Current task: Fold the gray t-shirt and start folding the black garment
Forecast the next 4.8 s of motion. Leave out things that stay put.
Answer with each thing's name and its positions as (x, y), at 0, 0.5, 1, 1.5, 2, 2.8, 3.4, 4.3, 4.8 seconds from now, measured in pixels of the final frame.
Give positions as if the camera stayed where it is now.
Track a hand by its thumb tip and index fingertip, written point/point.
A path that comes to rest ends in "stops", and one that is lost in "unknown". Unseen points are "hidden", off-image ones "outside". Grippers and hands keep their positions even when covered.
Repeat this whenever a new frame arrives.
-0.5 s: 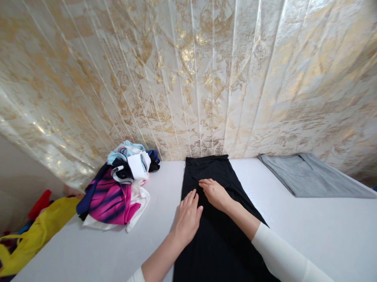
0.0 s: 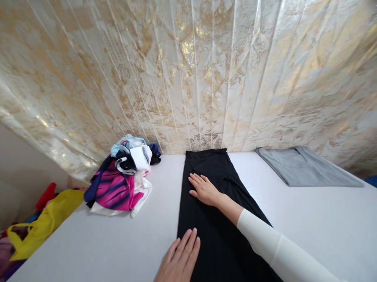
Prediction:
black garment: (216, 215) (218, 219) (220, 216) (215, 214) (212, 211) (211, 203) (214, 203) (209, 227) (210, 227)
left hand: (199, 271)/(202, 242) outside/(203, 255) (220, 188)/(221, 181) (222, 162)/(219, 156) (212, 180)/(218, 178) (241, 247)/(244, 242) (215, 227)/(208, 201) outside outside
right hand: (191, 191)/(187, 179) (212, 183)/(207, 171) (275, 237)/(271, 226) unknown

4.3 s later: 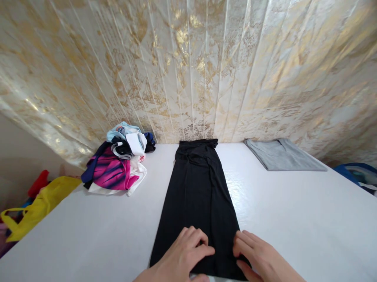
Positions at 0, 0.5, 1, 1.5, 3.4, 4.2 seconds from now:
left hand: outside/(215, 256) (205, 256)/(221, 257) (217, 273)/(217, 261) (229, 268)/(223, 260) (230, 271)/(230, 268) (216, 227)/(218, 232)
right hand: (242, 262)/(237, 262) (235, 270)/(222, 256) (276, 253)/(258, 228) (265, 261)/(264, 269) (210, 160)/(205, 161) (211, 170)/(206, 173)

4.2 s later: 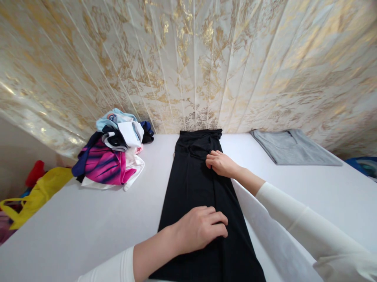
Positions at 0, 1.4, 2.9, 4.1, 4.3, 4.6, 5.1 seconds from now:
black garment: (200, 196) (201, 187) (203, 184) (202, 174) stops
left hand: (221, 229)/(224, 234) (242, 258)/(253, 252) (213, 157)/(210, 159) (217, 150)/(217, 145) (220, 151)/(218, 146) (220, 154)/(217, 146) (222, 158)/(218, 148)
right hand: (214, 164)/(210, 167) (221, 146)/(222, 148) (226, 177)/(217, 174) (224, 201)/(212, 190) (227, 200)/(212, 189) (225, 199)/(211, 190) (219, 197)/(211, 193)

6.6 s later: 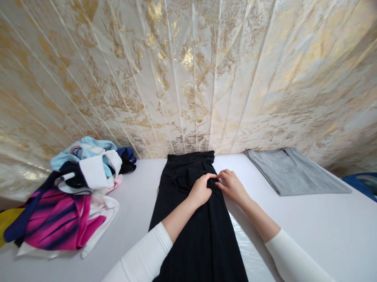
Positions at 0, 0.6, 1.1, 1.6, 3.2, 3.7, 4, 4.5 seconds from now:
black garment: (194, 217) (192, 215) (193, 220) (191, 227) (194, 230) (194, 239) (194, 247) (194, 261)
left hand: (207, 191)/(217, 177) (212, 198)/(207, 190) (206, 198)/(206, 200) (208, 248)/(204, 223) unknown
right hand: (218, 183)/(217, 180) (216, 178)/(207, 178) (210, 180)/(204, 183) (207, 182)/(200, 182) (215, 186)/(209, 175) (211, 187)/(208, 175) (211, 226)/(205, 204) (210, 252)/(206, 220)

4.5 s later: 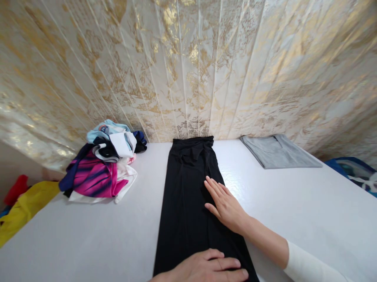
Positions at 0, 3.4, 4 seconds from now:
black garment: (196, 202) (203, 197) (206, 192)
left hand: outside (291, 268)/(299, 256) (192, 189)/(189, 173)
right hand: (207, 199)/(204, 179) (257, 194)/(259, 202) (212, 177)/(206, 169)

